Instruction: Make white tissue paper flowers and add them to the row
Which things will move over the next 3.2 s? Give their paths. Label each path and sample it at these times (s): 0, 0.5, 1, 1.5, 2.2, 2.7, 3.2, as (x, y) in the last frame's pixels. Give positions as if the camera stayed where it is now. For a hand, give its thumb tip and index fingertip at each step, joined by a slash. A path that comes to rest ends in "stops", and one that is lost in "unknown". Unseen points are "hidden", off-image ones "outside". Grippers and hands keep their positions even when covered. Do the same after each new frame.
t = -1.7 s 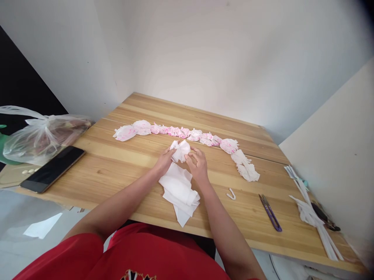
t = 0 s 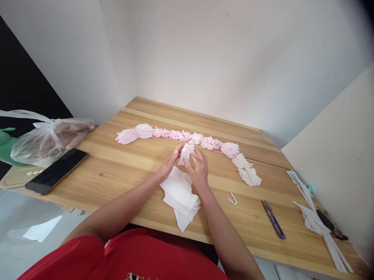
left hand: (177, 151)/(183, 144) (181, 155)/(184, 148) (176, 151)/(178, 150) (181, 156)/(184, 149) (180, 152)/(182, 153) (177, 150)/(179, 158) (177, 150)/(181, 158)
right hand: (186, 160)/(186, 156) (190, 158)/(187, 162) (197, 157)/(193, 152) (189, 158)/(187, 162) (188, 159)/(186, 164) (193, 158)/(189, 160) (191, 156)/(191, 164)

